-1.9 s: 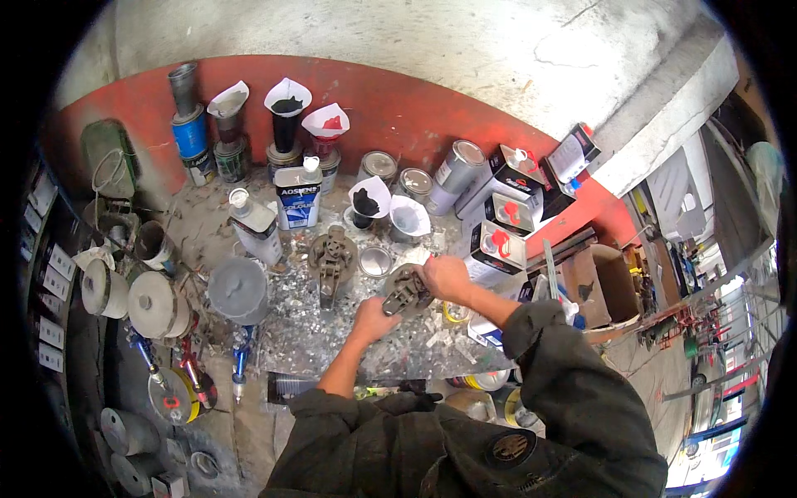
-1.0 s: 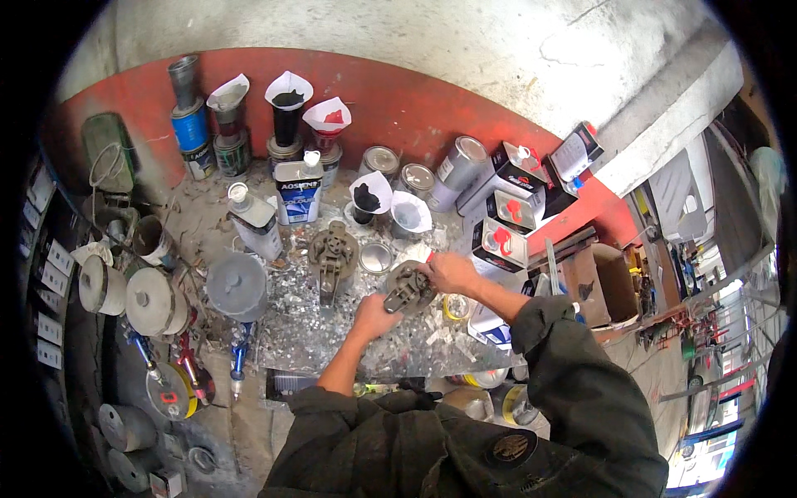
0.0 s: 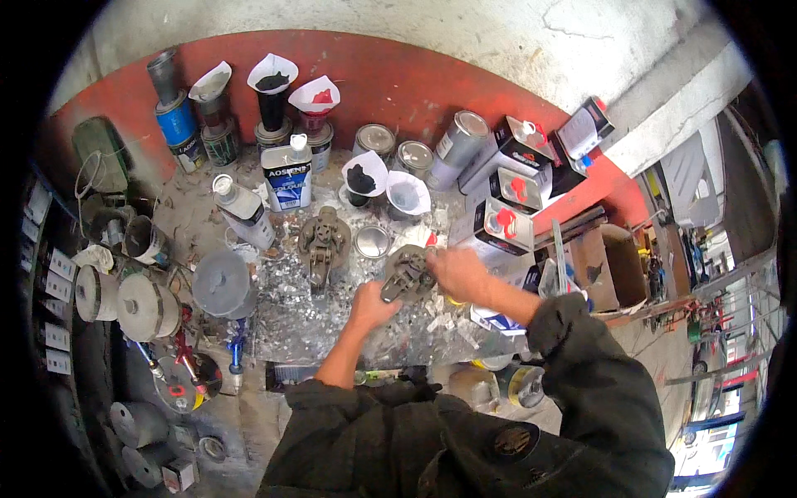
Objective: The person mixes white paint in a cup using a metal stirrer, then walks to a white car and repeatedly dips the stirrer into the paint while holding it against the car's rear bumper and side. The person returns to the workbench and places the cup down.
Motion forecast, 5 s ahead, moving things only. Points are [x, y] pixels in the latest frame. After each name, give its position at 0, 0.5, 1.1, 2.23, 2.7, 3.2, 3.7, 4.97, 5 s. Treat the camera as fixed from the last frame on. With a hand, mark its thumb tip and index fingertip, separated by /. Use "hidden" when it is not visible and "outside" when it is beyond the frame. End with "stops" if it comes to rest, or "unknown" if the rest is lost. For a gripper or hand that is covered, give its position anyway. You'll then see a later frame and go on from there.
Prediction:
left hand: [399, 302]/[391, 292] [395, 301]/[388, 292] [397, 301]/[389, 293] [397, 301]/[389, 293] [401, 303]/[393, 293] [404, 299]/[395, 292] [403, 302]/[394, 294] [334, 382]/[333, 373] [312, 381]/[312, 375]
right hand: [433, 273]/[437, 270] [420, 259]/[423, 255] [415, 267]/[420, 261] [432, 263]/[435, 259] [434, 282]/[438, 276] [424, 258]/[427, 255] [442, 267]/[443, 261] [422, 369]/[418, 385] [415, 377]/[412, 393]

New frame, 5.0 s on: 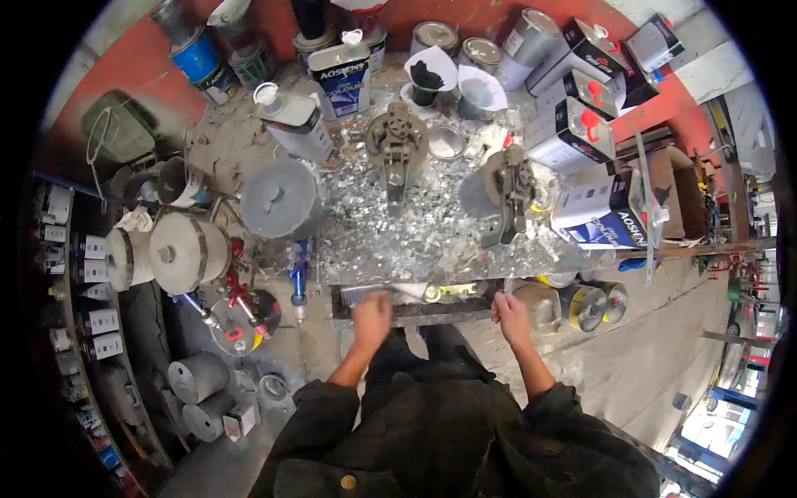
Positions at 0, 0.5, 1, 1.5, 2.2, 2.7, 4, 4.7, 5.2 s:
silver paint can with mixing lid: [499, 187] [499, 187] [499, 187] [499, 187] [499, 187] [500, 182] [517, 199] [616, 280] [640, 273]
clear plastic mixing cup: hidden hidden [320, 294] [334, 325] [398, 300] [401, 295] [418, 308] [497, 230] [537, 245]
stack of clear plastic cups: [351, 298] [371, 291] [359, 294] [353, 302] stops
left hand: [385, 302]/[385, 295] [353, 294]/[350, 292] [318, 307]/[314, 305] [326, 346]/[320, 343] [409, 296]/[395, 262] [409, 288]/[398, 254] [420, 340]/[413, 309] [494, 270]/[488, 221] [527, 270]/[525, 220]
right hand: [497, 292]/[492, 309] [460, 333]/[466, 335] [463, 356]/[464, 355] [441, 347]/[442, 335] [487, 267]/[478, 263] [492, 216]/[493, 221] [523, 229]/[503, 242] [639, 322]/[617, 317] [653, 334]/[674, 303]

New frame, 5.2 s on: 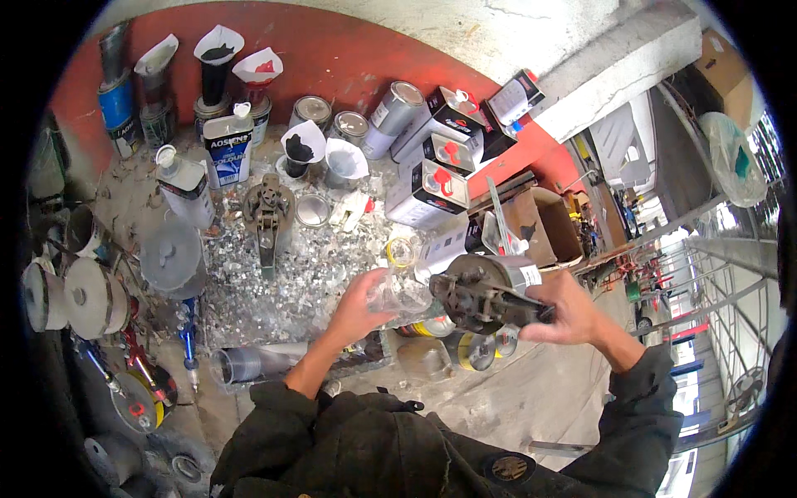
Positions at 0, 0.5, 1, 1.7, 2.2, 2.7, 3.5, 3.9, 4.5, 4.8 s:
silver paint can with mixing lid: [488, 291] [504, 249] [519, 240] stops
clear plastic mixing cup: [398, 294] [414, 273] [424, 269] stops
left hand: [393, 317]/[384, 273] [406, 302]/[396, 260] [412, 301]/[402, 255] [414, 299]/[398, 262] [413, 303]/[401, 265] [414, 303]/[404, 265] stops
right hand: [518, 338]/[536, 309] [539, 327]/[553, 306] [558, 323]/[567, 306] [558, 327]/[567, 311] [561, 330]/[569, 314] [559, 328]/[568, 311] [557, 324]/[566, 309] [556, 324]/[566, 308] [552, 321]/[563, 305] [550, 322]/[563, 306]

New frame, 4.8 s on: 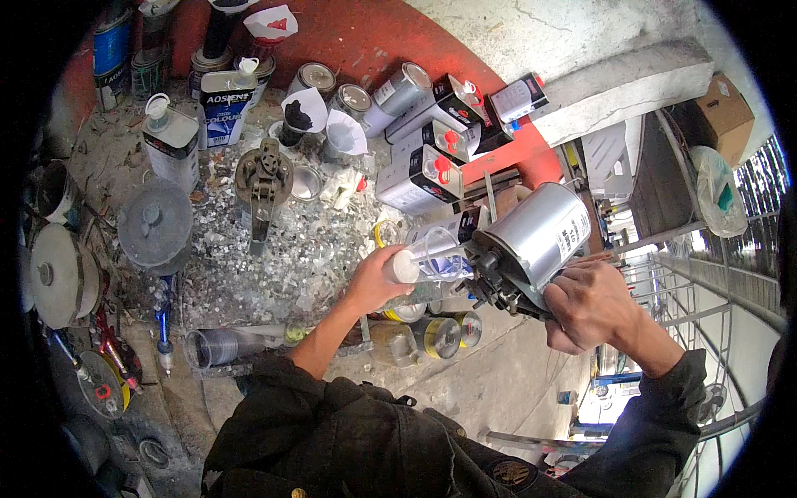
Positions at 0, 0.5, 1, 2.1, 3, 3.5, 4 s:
silver paint can with mixing lid: [532, 244] [528, 250] [525, 254] [523, 257] [520, 263] [489, 279] [435, 312]
clear plastic mixing cup: [422, 256] [423, 260] [418, 262] [419, 268] [417, 273] [399, 278] [340, 287]
left hand: [411, 289]/[402, 250] [409, 293]/[403, 253] [408, 299]/[401, 259] [402, 299]/[398, 262] [397, 304]/[395, 265] [386, 308]/[383, 268] [345, 318]/[334, 280]
right hand: [556, 320]/[570, 306] [538, 335]/[567, 309] [530, 352]/[571, 314] [552, 333]/[563, 318] [546, 335]/[558, 322] [514, 347]/[546, 311] [501, 287]/[474, 310]

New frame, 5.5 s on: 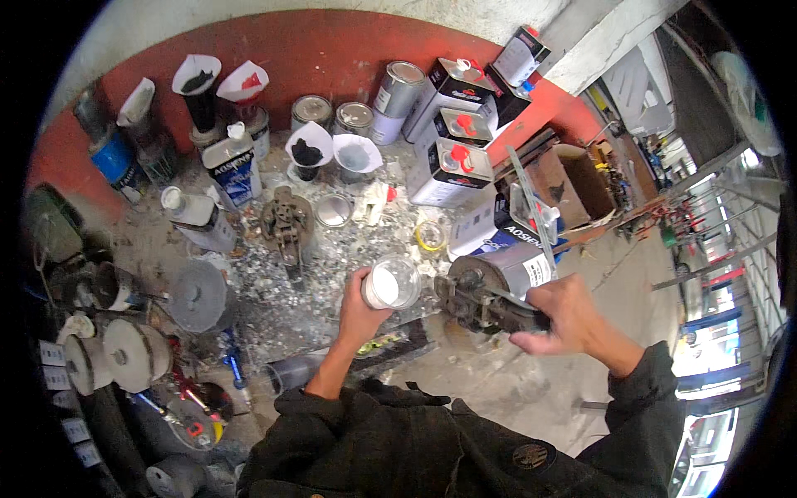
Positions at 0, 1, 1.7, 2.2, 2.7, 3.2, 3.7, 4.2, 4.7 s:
silver paint can with mixing lid: [494, 286] [488, 253] [472, 293] [466, 289] [480, 262] [480, 275] [442, 277] [398, 234] [472, 285]
clear plastic mixing cup: [390, 285] [433, 282] [406, 293] [386, 294] [433, 287] [426, 290] [376, 306] [341, 304] [385, 296]
left hand: [392, 308]/[371, 272] [430, 305]/[412, 266] [413, 317]/[392, 281] [393, 318]/[372, 281] [434, 313]/[417, 276] [430, 313]/[412, 275] [387, 329]/[364, 293] [359, 331]/[342, 300] [393, 320]/[370, 285]
right hand: [514, 342]/[547, 315] [537, 321]/[543, 303] [529, 290]/[527, 303] [496, 318]/[519, 301] [528, 306]/[531, 289] [511, 314]/[541, 284] [493, 260]/[476, 271] [416, 269]/[399, 282] [491, 325]/[522, 306]

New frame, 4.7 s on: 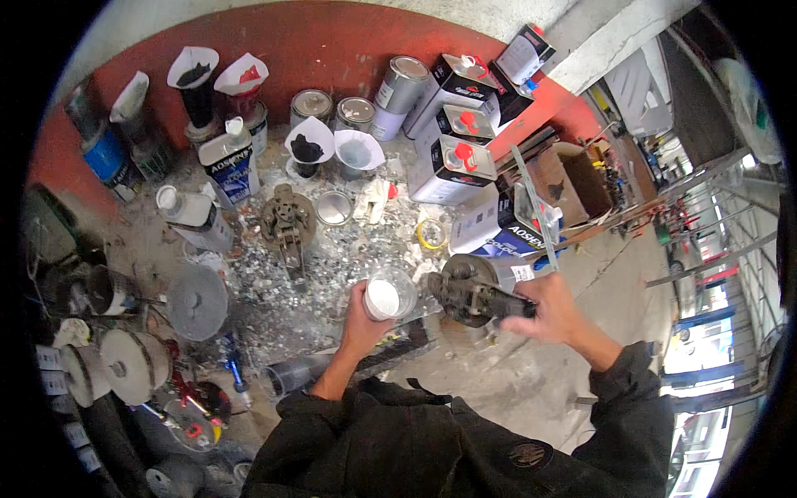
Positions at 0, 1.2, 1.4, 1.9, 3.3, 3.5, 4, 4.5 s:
silver paint can with mixing lid: [479, 286] [499, 261] [498, 262] [480, 293] hidden hidden hidden hidden
clear plastic mixing cup: [387, 295] [437, 287] [436, 287] [413, 292] [495, 348] [551, 377] [597, 413] [620, 401]
slotted metal stirrer: [537, 208] [537, 208] [537, 208] [537, 208] [619, 367] [637, 418] [644, 420] [655, 408]
left hand: [396, 319]/[372, 284] [436, 310]/[411, 272] [435, 311]/[411, 273] [414, 317]/[391, 279] [494, 375]/[498, 346] [545, 397]/[555, 373] [593, 422]/[598, 411] [616, 408]/[622, 399]
right hand: [498, 327]/[528, 307] [548, 337]/[550, 322] [548, 338]/[550, 322] [524, 302]/[532, 303] [625, 380]/[620, 379] [638, 424]/[632, 423] [634, 415]/[628, 421] [648, 402]/[644, 407]

